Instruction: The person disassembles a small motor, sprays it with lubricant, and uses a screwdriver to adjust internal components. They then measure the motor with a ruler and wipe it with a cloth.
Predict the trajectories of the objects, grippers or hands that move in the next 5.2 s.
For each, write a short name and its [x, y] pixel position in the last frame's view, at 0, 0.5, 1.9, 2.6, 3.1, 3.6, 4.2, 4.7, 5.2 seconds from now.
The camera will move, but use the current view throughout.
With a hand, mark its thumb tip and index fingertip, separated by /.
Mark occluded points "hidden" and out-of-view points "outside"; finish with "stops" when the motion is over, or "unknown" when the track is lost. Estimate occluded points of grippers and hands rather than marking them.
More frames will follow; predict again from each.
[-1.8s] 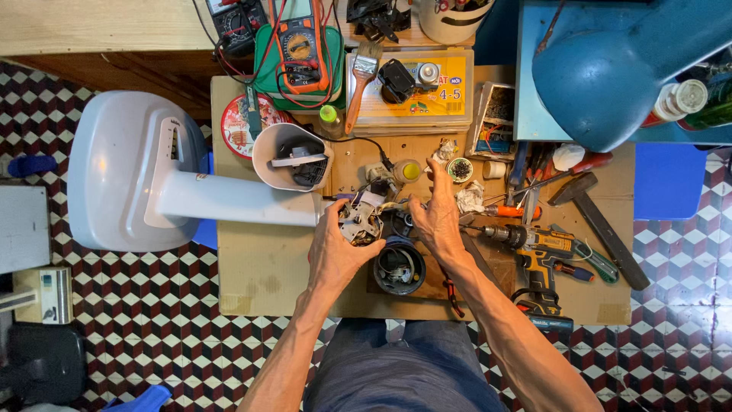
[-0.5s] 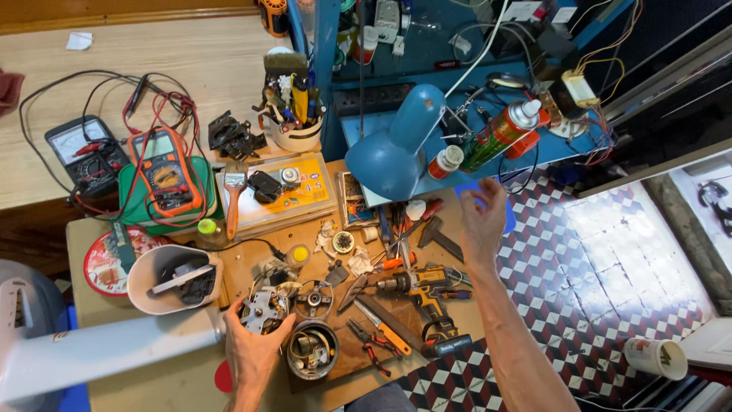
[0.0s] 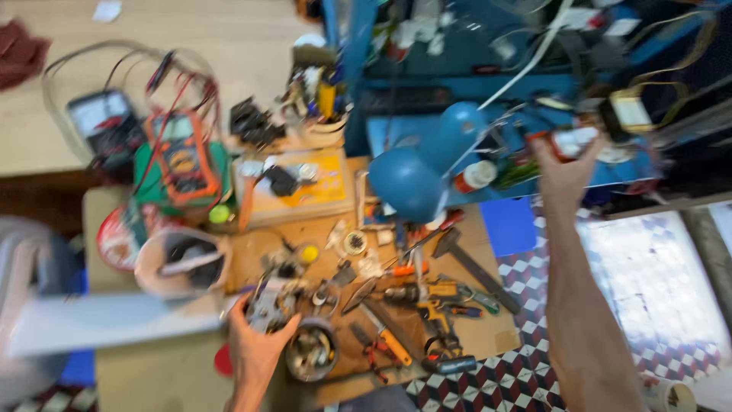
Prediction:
fan motor stator with metal cover: [272, 304] [290, 308] [289, 315] [290, 314] [289, 314] [284, 311] [284, 309] [276, 314] [264, 338]
green and red lubricant spray can: [547, 156] [499, 327] [340, 396] [343, 394] [342, 396] [473, 278] [545, 157] [513, 173] [513, 173]
left hand: [297, 314]/[250, 291] [313, 322]/[269, 291] [305, 335]/[272, 299] [307, 333]/[272, 298] [303, 330]/[272, 297] [310, 324]/[268, 294] [312, 318]/[261, 295] [305, 318]/[254, 299] [296, 343]/[246, 322]
right hand: [540, 143]/[594, 127] [565, 278]/[552, 249] [289, 355]/[298, 310] [289, 357]/[298, 310] [286, 357]/[297, 312] [480, 259]/[543, 235] [552, 154]/[581, 137] [324, 306]/[318, 309] [311, 303]/[300, 291]

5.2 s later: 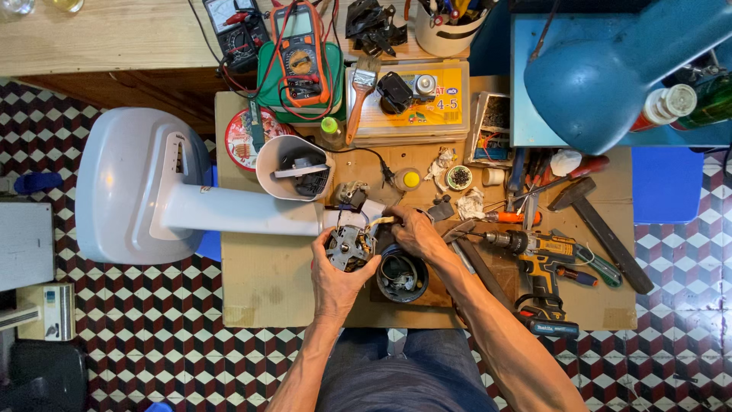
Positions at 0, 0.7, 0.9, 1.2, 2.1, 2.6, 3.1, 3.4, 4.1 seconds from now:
fan motor stator with metal cover: [349, 247] [353, 253] [359, 257] [357, 259] [360, 225] [355, 219] [358, 221] [355, 229] [363, 243]
round metal tin of parts: [401, 275] [401, 275] [401, 275] [401, 275] [395, 273] [403, 278] [445, 278] stops
left hand: [378, 258]/[334, 229] [381, 263]/[337, 233] [386, 269]/[340, 237] [383, 272]/[338, 239] [389, 236]/[340, 212] [384, 231]/[337, 202] [384, 231]/[341, 213] [376, 235]/[341, 215] [374, 249]/[358, 234]
right hand: [395, 225]/[385, 212] [395, 210]/[392, 203] [374, 187]/[377, 182] [357, 184]/[365, 181] [400, 268]/[400, 255] [427, 284]/[426, 270] [417, 281]/[417, 268] [375, 286]/[386, 250] [395, 253]/[385, 263]

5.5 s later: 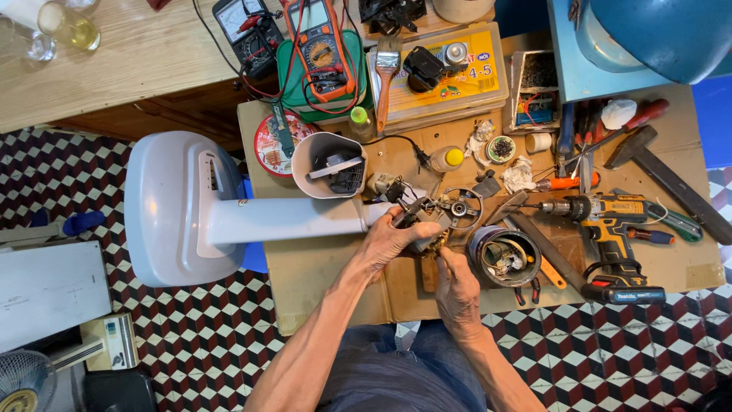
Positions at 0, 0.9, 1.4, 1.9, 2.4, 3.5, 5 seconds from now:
fan motor stator with metal cover: [424, 227] [422, 223] [424, 229] [422, 227] [424, 227] [428, 227] [390, 209]
long thin metal bolt: hidden hidden hidden [462, 252] hidden hidden [517, 337]
left hand: [432, 228]/[421, 216] [428, 221]/[421, 212] [433, 230]/[428, 217] [424, 226]/[426, 213] [433, 229]/[427, 215] [441, 229]/[418, 214] [384, 193]/[395, 197]
right hand: [440, 260]/[443, 246] [437, 256]/[437, 249] [442, 266]/[446, 256] [450, 253]/[441, 266] [446, 254]/[444, 262] [449, 263]/[446, 265] [495, 333]/[479, 351]

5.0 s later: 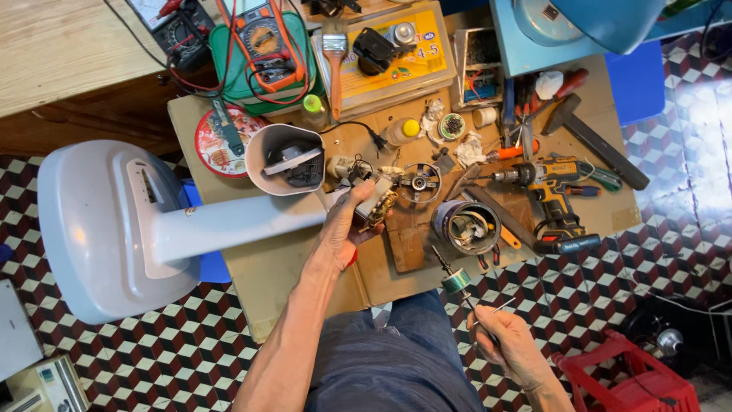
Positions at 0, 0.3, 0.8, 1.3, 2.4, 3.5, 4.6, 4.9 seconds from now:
fan motor stator with metal cover: [375, 200] [369, 202] [360, 213] [362, 213] [411, 233] [422, 237] stops
green rotor with steel shaft: [455, 282] [464, 280] [463, 276] [463, 261] [491, 258] [541, 130] [508, 146] [511, 142]
long thin metal bolt: [502, 306] [509, 311] [508, 304] [507, 298] [544, 304] hidden hidden hidden
left hand: [366, 184]/[373, 187] [347, 182]/[374, 189] [336, 195]/[369, 201] [335, 198]/[368, 202] [408, 231]/[406, 223] [514, 150]/[503, 143] [531, 153]/[501, 136] [534, 151]/[508, 126]
right hand: [482, 305]/[469, 324] [490, 311]/[475, 329] [489, 307]/[474, 329] [484, 296]/[464, 308] [507, 298]/[481, 303] [569, 162]/[551, 185] [552, 126]/[533, 124] [543, 132]/[523, 121]

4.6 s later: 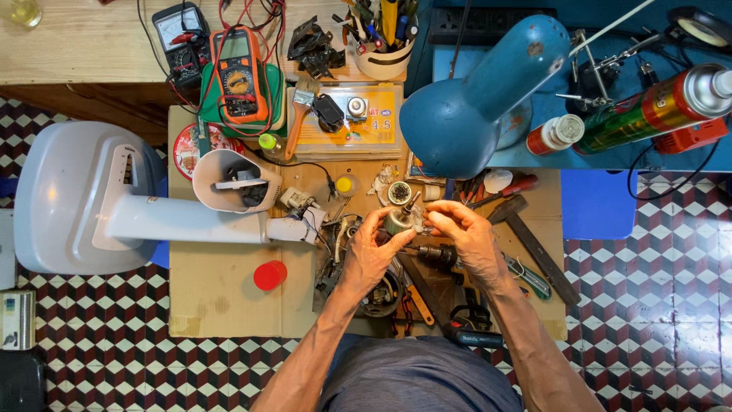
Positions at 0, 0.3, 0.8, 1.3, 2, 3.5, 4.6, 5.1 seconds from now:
left hand: [410, 234]/[398, 212] [410, 233]/[395, 206] [404, 236]/[393, 205] [398, 240]/[393, 211] [393, 244]/[392, 213] stops
right hand: [436, 216]/[428, 209] [424, 219]/[418, 204] [423, 224]/[416, 209] [418, 228]/[415, 218] [417, 239]/[414, 221] [422, 231]/[420, 226] [422, 230]/[420, 222] [416, 237]/[414, 223]

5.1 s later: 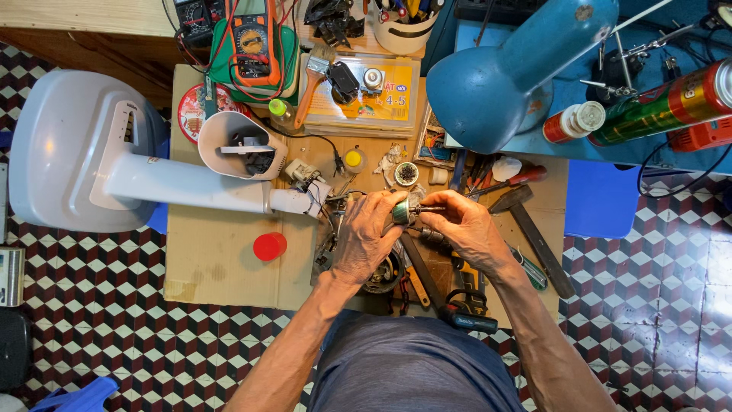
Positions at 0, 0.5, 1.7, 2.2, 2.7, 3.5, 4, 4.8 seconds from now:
green rotor with steel shaft: [401, 211] [402, 210] [373, 197] [340, 214] [253, 232] [266, 186] [329, 206] [420, 249]
crumpled stained white cloth: [390, 162] [390, 162] [390, 162] [390, 162] [390, 162] [398, 166] [411, 206] [428, 221]
left hand: [401, 227]/[403, 192] [404, 227]/[404, 193] [371, 189]/[373, 193] [333, 207]/[337, 206] [245, 231]/[246, 241] [266, 184]/[274, 186] [335, 208]/[329, 200] [407, 238]/[422, 253]
right hand: [424, 218]/[423, 204] [428, 214]/[423, 205] [459, 205]/[438, 206] [454, 203]/[430, 208] [395, 169]/[400, 157] [399, 174]/[404, 173] [426, 208]/[421, 196] [443, 229]/[433, 196]

